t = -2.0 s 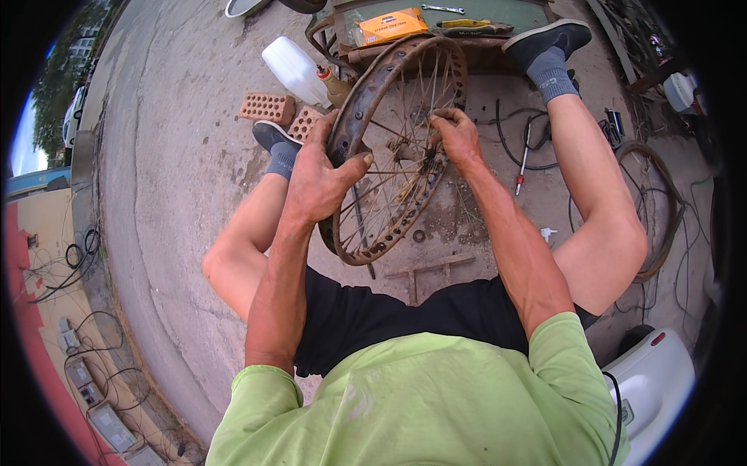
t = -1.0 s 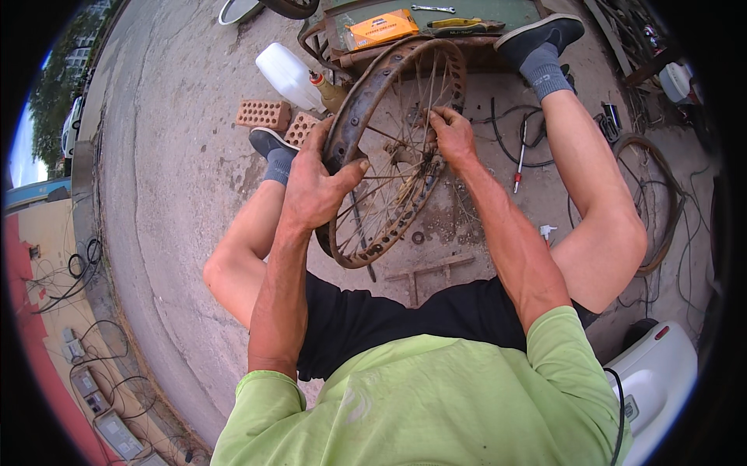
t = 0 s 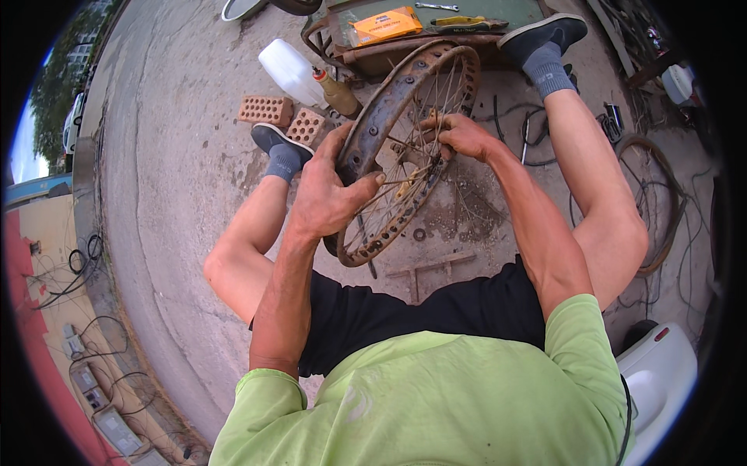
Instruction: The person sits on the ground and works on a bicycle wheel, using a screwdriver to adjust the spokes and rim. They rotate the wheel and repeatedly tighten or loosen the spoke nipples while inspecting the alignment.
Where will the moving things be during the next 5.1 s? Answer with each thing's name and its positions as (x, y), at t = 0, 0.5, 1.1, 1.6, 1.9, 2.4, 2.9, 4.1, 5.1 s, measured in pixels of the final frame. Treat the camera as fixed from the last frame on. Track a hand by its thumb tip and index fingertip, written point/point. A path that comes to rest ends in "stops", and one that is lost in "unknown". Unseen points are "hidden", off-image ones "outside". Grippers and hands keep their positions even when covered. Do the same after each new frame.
rusty spoked bicycle wheel: (404, 151) (430, 134) (452, 157) (475, 149) (467, 152) (402, 166) (373, 163) (378, 166) (387, 160)
left hand: (376, 181)/(352, 132) (403, 221)/(382, 174) (409, 98)/(408, 97) (442, 143)/(435, 140) (418, 118)/(412, 113) (410, 139)/(386, 78) (338, 135)/(330, 92) (325, 192)/(321, 137) (317, 192)/(298, 159)
right hand: (437, 138)/(421, 130) (438, 118)/(442, 125) (453, 149)/(449, 137) (474, 135)/(478, 133) (463, 130)/(466, 132) (442, 160)/(449, 149) (481, 195)/(481, 192) (417, 142)/(420, 152) (421, 125)/(428, 128)

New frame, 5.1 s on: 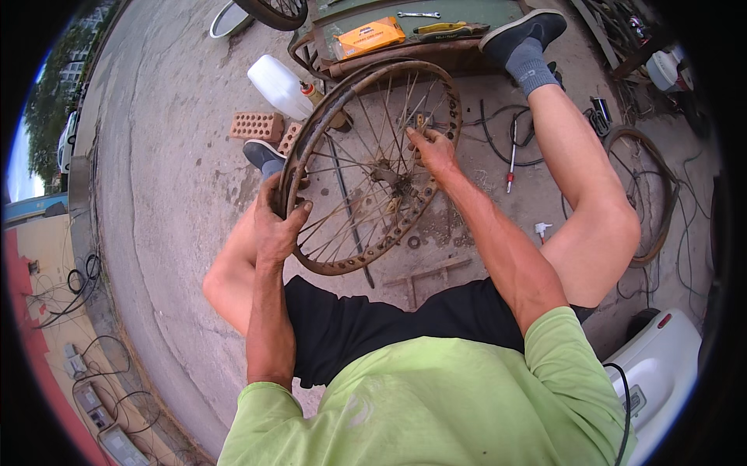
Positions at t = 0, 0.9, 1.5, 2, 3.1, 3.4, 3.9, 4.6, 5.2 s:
rusty spoked bicycle wheel: (376, 170) (378, 169) (383, 167) (382, 167) (389, 173) (393, 174) (418, 156) (411, 171) (406, 175)
left hand: (308, 205)/(288, 173) (310, 211)/(291, 177) (315, 210)/(298, 174) (317, 201)/(299, 167) (350, 188)/(325, 155) (364, 199)/(336, 161) (379, 215)/(358, 171) (376, 213)/(352, 169) (374, 213)/(351, 169)
right hand: (407, 133)/(415, 136) (433, 147)/(436, 160) (431, 147)/(434, 160) (430, 147)/(436, 161) (397, 158)/(402, 141) (408, 161)/(414, 146) (439, 145)/(441, 130) (437, 113)/(439, 111) (436, 114)/(435, 113)

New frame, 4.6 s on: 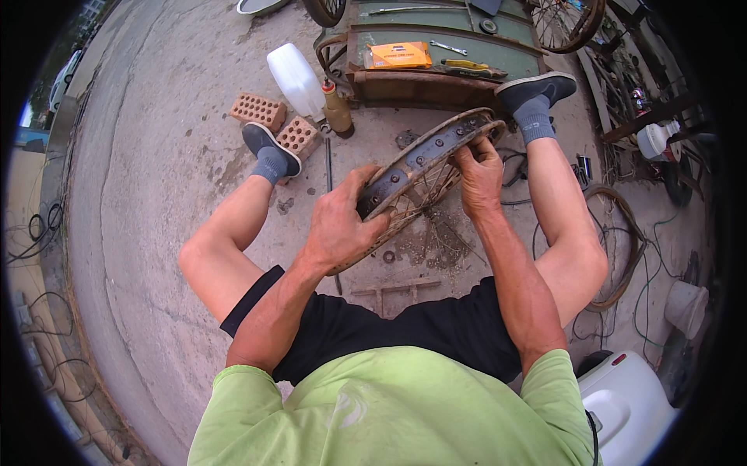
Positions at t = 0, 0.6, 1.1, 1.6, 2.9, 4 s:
rusty spoked bicycle wheel: (423, 184) (417, 187) (417, 187) (417, 166) (426, 196) (416, 152)
left hand: (386, 215)/(371, 170) (384, 215)/(371, 169) (385, 217)/(371, 172) (376, 240)/(355, 203) (423, 306)/(421, 280) (423, 301)/(421, 290)
right hand: (454, 139)/(455, 138) (454, 140)/(452, 139) (455, 140)/(452, 135) (441, 151)/(431, 143) (467, 101)/(453, 104) (439, 130)/(449, 92)

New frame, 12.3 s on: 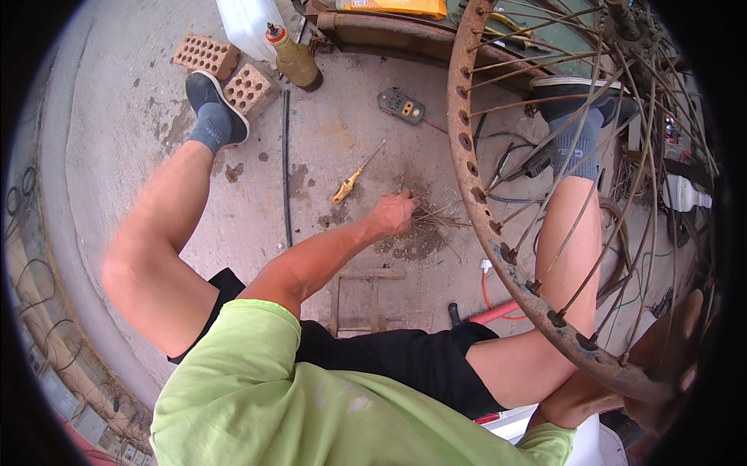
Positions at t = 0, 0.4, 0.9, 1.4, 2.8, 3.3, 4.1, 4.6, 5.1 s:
rusty spoked bicycle wheel: hidden (620, 88) (612, 93) (640, 107) (700, 245) (698, 250) (635, 158) (638, 150) (637, 157)
small round metal spoke wrench: (382, 246) (382, 246) (382, 246) hidden (462, 173) (463, 177) (470, 173) (486, 176) (494, 183)
left hand: (409, 217)/(414, 205) (379, 142)/(374, 138) (347, 235)/(345, 221) (353, 244)/(349, 240) (451, 156)/(460, 149) (467, 148)/(463, 152) (476, 183)/(475, 149) (470, 179)/(490, 161) (471, 181)/(498, 157)

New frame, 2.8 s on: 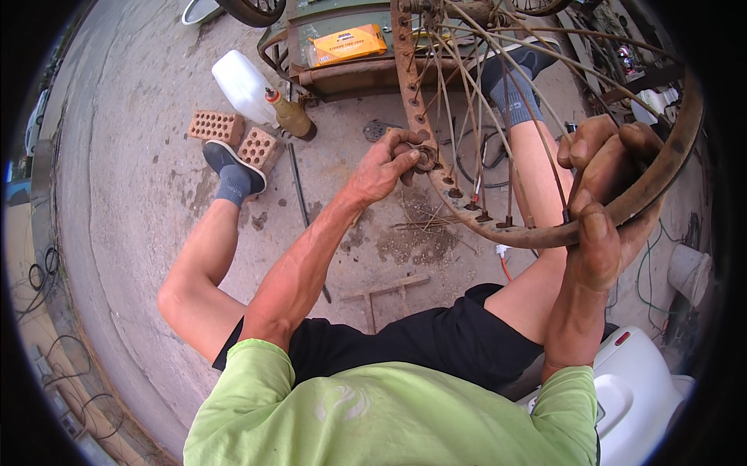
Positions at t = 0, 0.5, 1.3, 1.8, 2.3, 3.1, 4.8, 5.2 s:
rusty spoked bicycle wheel: (519, 70) (513, 73) (516, 76) (516, 70) (514, 74) (519, 73) (516, 61) (550, 81)
small round metal spoke wrench: (423, 156) (425, 159) (428, 154) (442, 153) (447, 155) (447, 153) (444, 152) hidden
left hand: (414, 149)/(423, 144) (423, 140)/(426, 146) (439, 162)/(433, 140) (435, 162)/(448, 144) (434, 162)/(450, 138) (436, 161)/(444, 138) (441, 160)/(444, 130) (391, 76)/(385, 57)
right hand: (584, 214)/(623, 103) (573, 222)/(617, 108) (572, 230)/(612, 116) (580, 215)/(609, 101) (581, 220)/(606, 101) (599, 206)/(620, 90) (599, 171)/(615, 74) (547, 156)/(573, 61)

